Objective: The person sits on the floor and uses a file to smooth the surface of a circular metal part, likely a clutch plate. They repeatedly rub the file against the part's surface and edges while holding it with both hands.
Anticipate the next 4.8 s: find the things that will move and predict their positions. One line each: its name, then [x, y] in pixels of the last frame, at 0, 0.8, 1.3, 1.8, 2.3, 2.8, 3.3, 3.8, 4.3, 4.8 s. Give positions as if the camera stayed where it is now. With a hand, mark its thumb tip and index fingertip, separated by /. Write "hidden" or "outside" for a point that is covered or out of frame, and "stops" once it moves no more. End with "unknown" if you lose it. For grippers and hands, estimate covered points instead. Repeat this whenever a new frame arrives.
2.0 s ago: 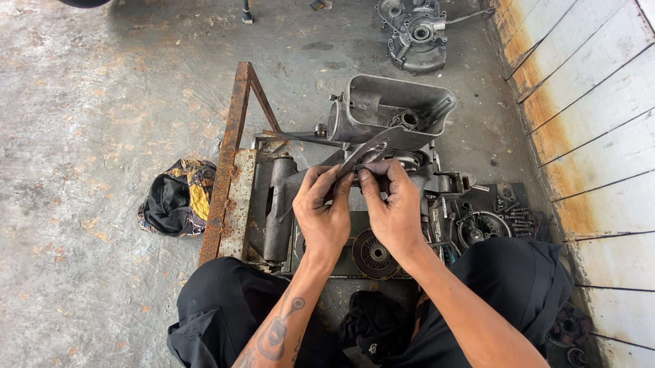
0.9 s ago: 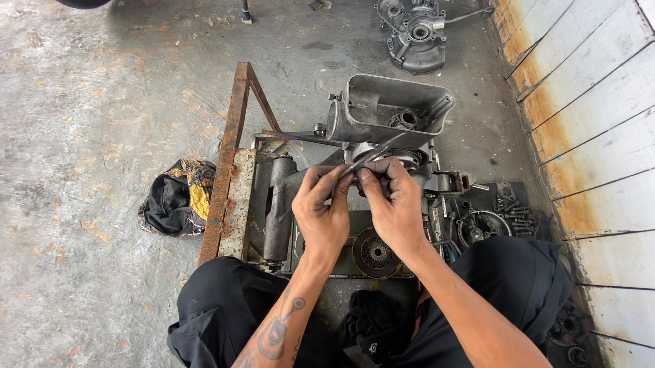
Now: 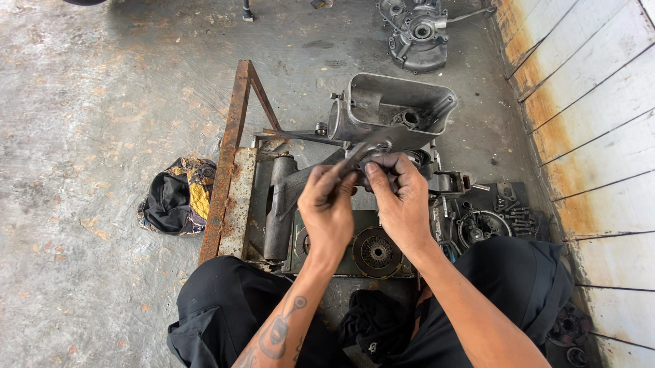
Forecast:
toothed metal clutch plate: [365, 152] [375, 149] [369, 145] [372, 148] [367, 161] [373, 151] [374, 148] [376, 160] [387, 148] [356, 138]
small dark piece of sandpaper: [367, 162] [388, 157] [387, 158] [367, 161] [368, 162] [370, 163] [375, 160] [413, 151] [420, 142] [392, 155]
left hand: [356, 175]/[355, 161] [351, 168]/[349, 169] [352, 172]/[352, 167] [353, 171]/[351, 166] [356, 175]/[359, 168] [351, 171]/[350, 163] [355, 172]/[354, 165] [344, 177]/[370, 174] [375, 186]/[380, 169] [337, 169]/[339, 158]
right hand: [371, 166]/[368, 170] [395, 159]/[388, 162] [393, 157]/[392, 158] [371, 166]/[371, 165] [373, 165]/[368, 168] [374, 165]/[374, 166] [378, 168]/[374, 165] [424, 159]/[414, 155] [419, 147]/[410, 147] [401, 159]/[397, 154]

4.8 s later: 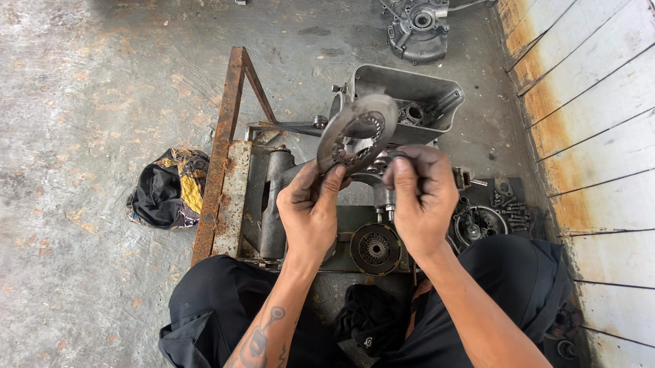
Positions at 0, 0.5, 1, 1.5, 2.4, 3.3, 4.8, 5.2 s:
toothed metal clutch plate: [358, 136] [371, 144] [374, 148] [370, 146] [358, 145] [360, 144] [366, 156] [370, 144]
small dark piece of sandpaper: [397, 155] [367, 165] [367, 165] [377, 161] [409, 154] [390, 156] [369, 164] [378, 157]
left hand: [337, 168]/[340, 156] [348, 173]/[348, 164] [353, 175]/[357, 167] [343, 172]/[347, 164] [331, 168]/[336, 162] [339, 166]/[347, 165] [352, 172]/[353, 165] [345, 168]/[346, 162]
right hand: [406, 159]/[402, 154] [377, 168]/[379, 163] [374, 169]/[376, 168] [386, 165]/[387, 162] [407, 159]/[405, 153] [393, 158]/[390, 156] [372, 165]/[374, 165] [385, 160]/[388, 158]

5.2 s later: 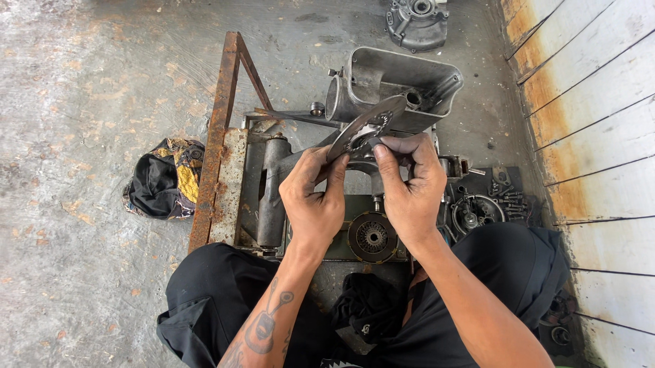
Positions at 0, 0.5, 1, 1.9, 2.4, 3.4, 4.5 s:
toothed metal clutch plate: [366, 130] [371, 138] [366, 133] [372, 131] [353, 123] [370, 135] [366, 132]
small dark piece of sandpaper: [375, 143] [369, 147] [365, 151] [395, 135] [382, 143] [364, 151] [387, 140]
left hand: [342, 154]/[343, 147] [345, 159]/[349, 155] [341, 155]/[343, 150] [366, 163]/[360, 149] [337, 154]/[338, 144] [346, 156]/[347, 152] [345, 160]/[343, 152]
right hand: [383, 146]/[385, 144] [372, 149]/[375, 146] [367, 153]/[370, 150] [399, 139]/[398, 138] [394, 144]/[394, 139] [368, 152]/[371, 150] [398, 139]/[396, 143]

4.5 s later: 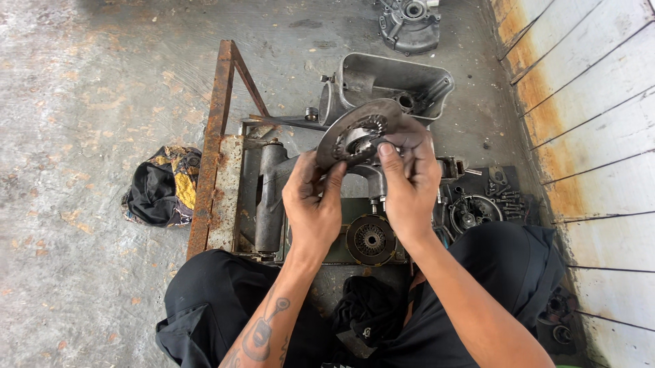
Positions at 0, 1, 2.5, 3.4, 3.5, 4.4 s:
small dark piece of sandpaper: [381, 143] [362, 154] [383, 145] [359, 154] stops
right hand: [391, 142]/[389, 146] [369, 154]/[370, 154] [391, 143]/[390, 142] [364, 156]/[367, 153] stops

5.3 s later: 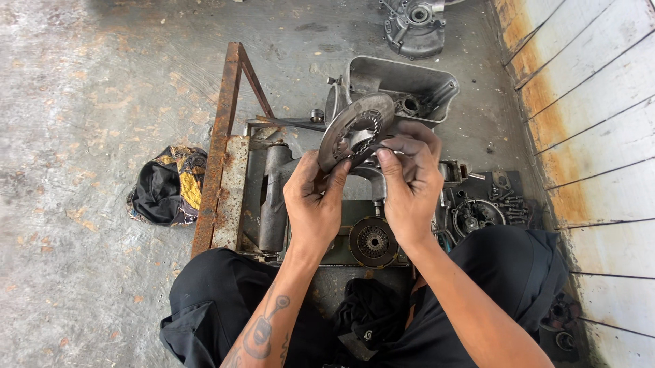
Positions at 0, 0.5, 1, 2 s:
small dark piece of sandpaper: [380, 148] [364, 154] [360, 156] [386, 144]
left hand: [341, 163]/[339, 152] [347, 161]/[344, 152] [343, 160]/[344, 151] [356, 169]/[351, 155]
right hand: [385, 148]/[384, 147] [366, 158]/[370, 155] [364, 158]/[368, 155] [396, 143]/[392, 143]

